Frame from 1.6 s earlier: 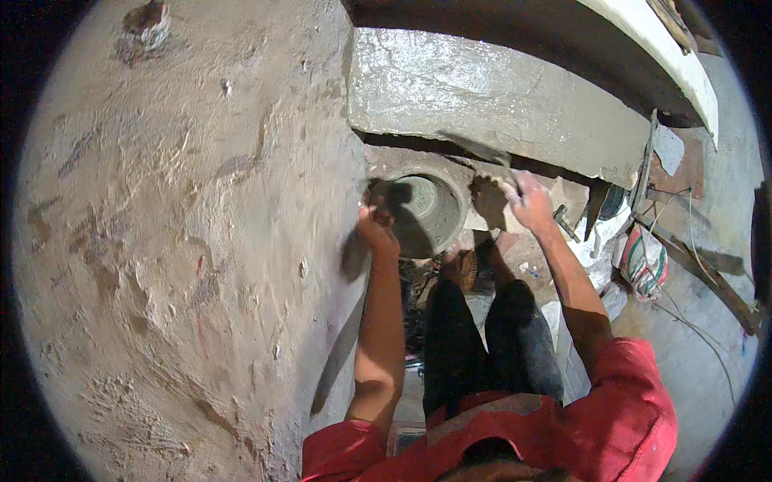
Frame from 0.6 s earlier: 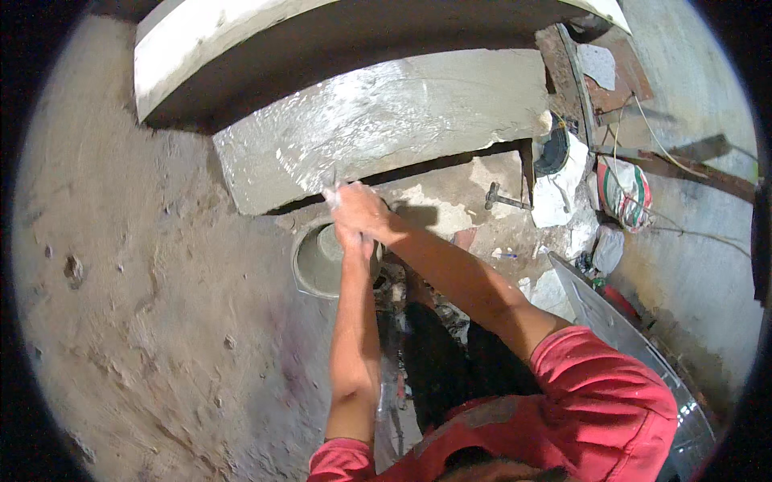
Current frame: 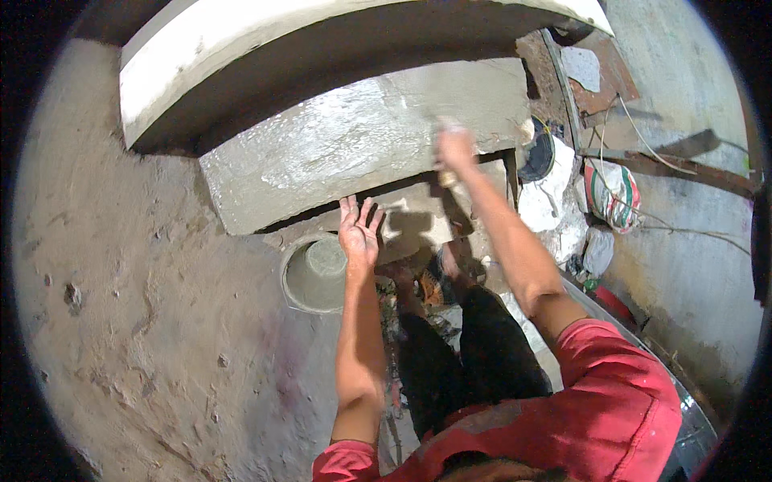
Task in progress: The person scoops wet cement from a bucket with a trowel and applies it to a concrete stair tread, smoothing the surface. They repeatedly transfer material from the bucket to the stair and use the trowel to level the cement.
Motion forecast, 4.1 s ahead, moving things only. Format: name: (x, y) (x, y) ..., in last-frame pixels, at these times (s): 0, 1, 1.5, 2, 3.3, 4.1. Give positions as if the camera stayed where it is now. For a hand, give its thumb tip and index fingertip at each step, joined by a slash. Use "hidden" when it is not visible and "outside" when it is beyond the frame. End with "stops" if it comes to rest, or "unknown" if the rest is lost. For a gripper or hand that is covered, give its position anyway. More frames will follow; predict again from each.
steel trowel with wooden handle: (446, 120) (252, 202) (430, 141) (387, 142) (377, 124) (388, 195)
left hand: (353, 209)/(343, 198) (330, 219)/(342, 202) (291, 218)/(270, 193) (245, 65)/(239, 41) (380, 227)/(367, 197) (346, 233)/(328, 203)
right hand: (439, 134)/(434, 141) (269, 214)/(269, 208) (427, 148)/(424, 168) (381, 167)/(387, 170) (389, 156)/(400, 160) (388, 228)/(396, 228)

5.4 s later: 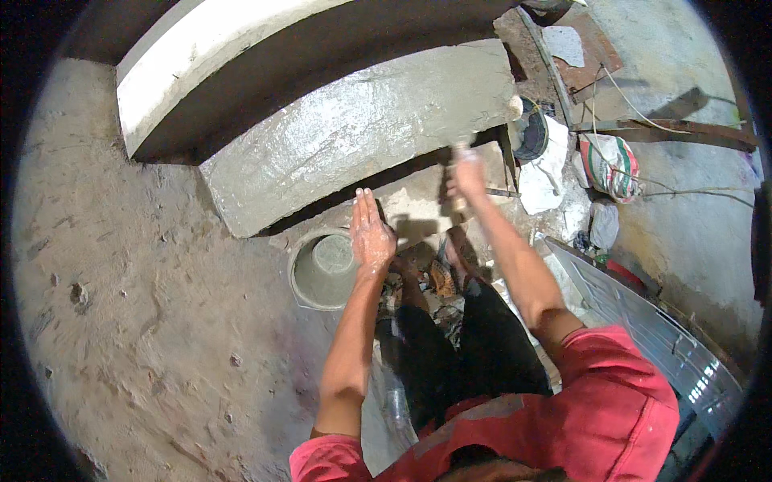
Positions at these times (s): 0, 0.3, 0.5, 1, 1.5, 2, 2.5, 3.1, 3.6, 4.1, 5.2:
steel trowel with wooden handle: (458, 142) (333, 153) (446, 96) (363, 112) (410, 100) (262, 181) (441, 94) (336, 144) (424, 100) (395, 91) (243, 171)
left hand: (379, 224)/(366, 193) (380, 223)/(365, 194) (377, 221)/(360, 187) (382, 219)/(359, 187) (377, 222)/(364, 183) (377, 210)/(364, 185) (376, 213)/(360, 175) (372, 206)/(358, 183) (372, 213)/(352, 174) (375, 212)/(352, 176) (385, 194)/(382, 190)
right hand: (457, 152)/(453, 166) (362, 177)/(367, 175) (447, 120)/(449, 116) (372, 141)/(375, 148) (412, 113)/(419, 127) (274, 197)/(284, 195) (443, 113)/(449, 116) (345, 165)/(359, 167) (435, 122)/(439, 120) (405, 110)/(410, 121) (254, 178)/(280, 183)

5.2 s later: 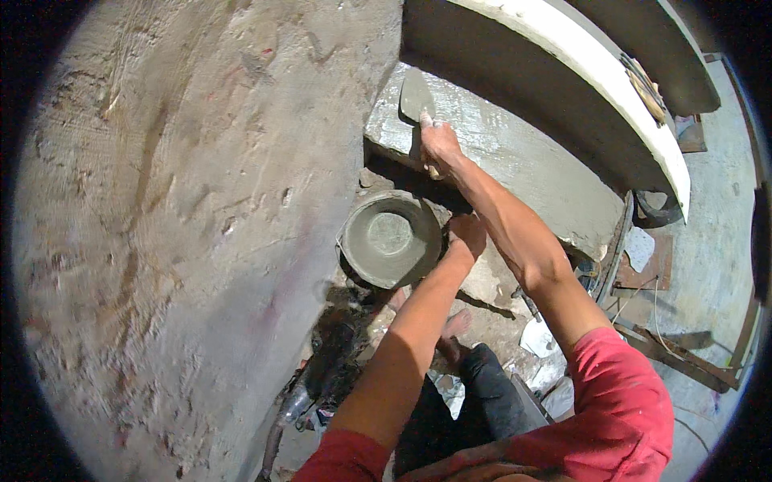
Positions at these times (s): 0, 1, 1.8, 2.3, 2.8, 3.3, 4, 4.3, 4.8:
steel trowel with wooden handle: (419, 104) (562, 222) (541, 233) (501, 306) hidden hidden hidden hidden (602, 299)
left hand: (479, 228)/(477, 225) (467, 235)/(483, 195) (461, 235)/(474, 190) (455, 231)/(464, 188) (418, 301)/(407, 282) (342, 340)/(346, 342) (402, 365)/(398, 348) (417, 406)/(410, 397) (432, 451)/(437, 449)
right hand: (422, 116)/(427, 142) (562, 228)/(554, 239) (543, 264)/(547, 261) (503, 340)/(515, 329) (494, 446)/(487, 454) (531, 411)/(519, 418) (583, 380)/(572, 388) (581, 364)/(574, 372) (613, 317)/(607, 331)

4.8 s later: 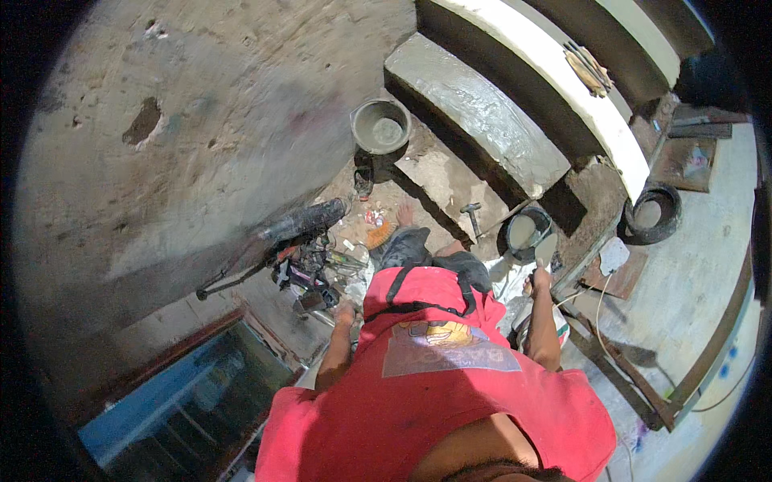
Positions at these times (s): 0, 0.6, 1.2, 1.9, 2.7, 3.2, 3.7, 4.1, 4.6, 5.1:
steel trowel with wooden handle: (544, 255) (485, 225) (427, 197) (443, 188) stops
gray cement-coated bucket: (381, 127) (381, 127) (381, 127) (384, 126) (434, 166) stops
black bucket with yellow handle: (527, 233) (527, 233) (527, 233) (527, 233) (532, 232) (535, 238) (526, 255) (498, 253) (485, 246) (467, 232)
left hand: (350, 303)/(355, 308) (347, 236)/(348, 240) (359, 149)/(359, 157) (365, 151)/(372, 157) (402, 193)/(407, 194) (398, 190)/(405, 200) (481, 264)/(466, 263) (467, 269)/(461, 271) (451, 268)/(444, 265) (432, 252)/(429, 247)
right hand: (540, 258)/(532, 270) (499, 310)/(496, 327) (434, 202)/(446, 202) (483, 267)/(488, 272) (535, 247)/(541, 251) (540, 252)/(535, 257) (538, 270)/(532, 274) (537, 280)/(547, 284) (457, 265)/(458, 260) (486, 266)/(489, 265)

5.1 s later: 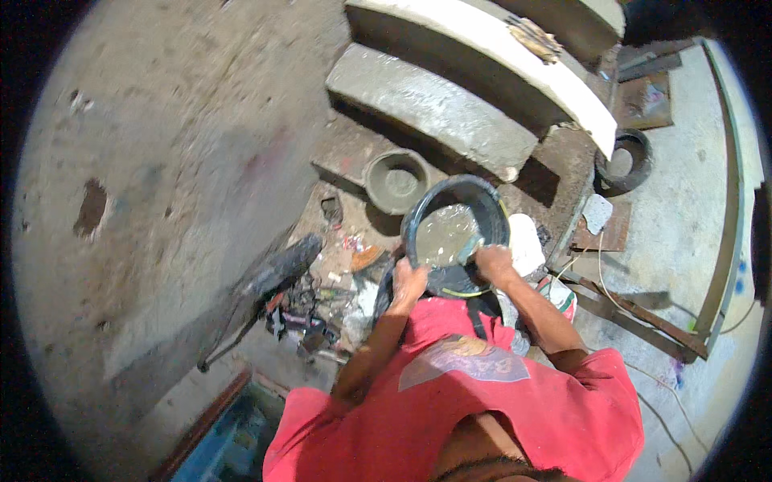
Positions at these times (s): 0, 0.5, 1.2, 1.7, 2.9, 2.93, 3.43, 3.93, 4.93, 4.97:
black bucket with yellow handle: (456, 236) (429, 206) (344, 153) (327, 149) (350, 141) stops
paintbrush: (468, 248) (443, 223) (365, 150) (366, 32) (574, 144) (578, 148) (407, 64) (411, 48) (369, 43) (367, 41)
left hand: (425, 266)/(420, 262) (404, 247)/(399, 249) (331, 201)/(321, 202) (313, 191)/(309, 194) (321, 177)/(322, 177) (321, 176)/(322, 176) (333, 181)/(334, 183) (332, 180)/(334, 181) (331, 177)/(327, 179) (330, 178)/(326, 181)
right hand: (483, 264)/(485, 263) (465, 251)/(466, 234) (384, 169)/(382, 155) (372, 46)/(380, 42) (568, 161)/(572, 159) (570, 166)/(574, 165) (413, 86)/(419, 81) (415, 62)/(420, 59) (377, 59)/(383, 56) (375, 57)/(381, 53)

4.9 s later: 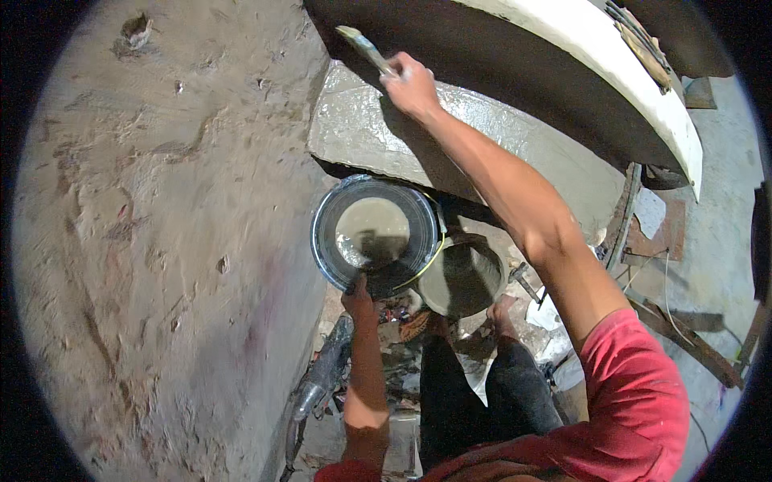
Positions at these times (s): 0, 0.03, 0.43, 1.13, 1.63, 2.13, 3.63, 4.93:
paintbrush: (367, 51) (361, 49) (422, 50) (575, 119) (627, 174) (398, 46) (350, 38) (473, 55)
left hand: (362, 278)/(355, 275) (361, 279)/(354, 276) (336, 266)/(313, 272) unknown
right hand: (390, 80)/(398, 70) (384, 76)/(392, 65) (438, 70)/(444, 61) (585, 143)/(587, 135) (618, 196)/(622, 191) (426, 70)/(424, 60) (377, 62)/(384, 53) (483, 86)/(489, 80)

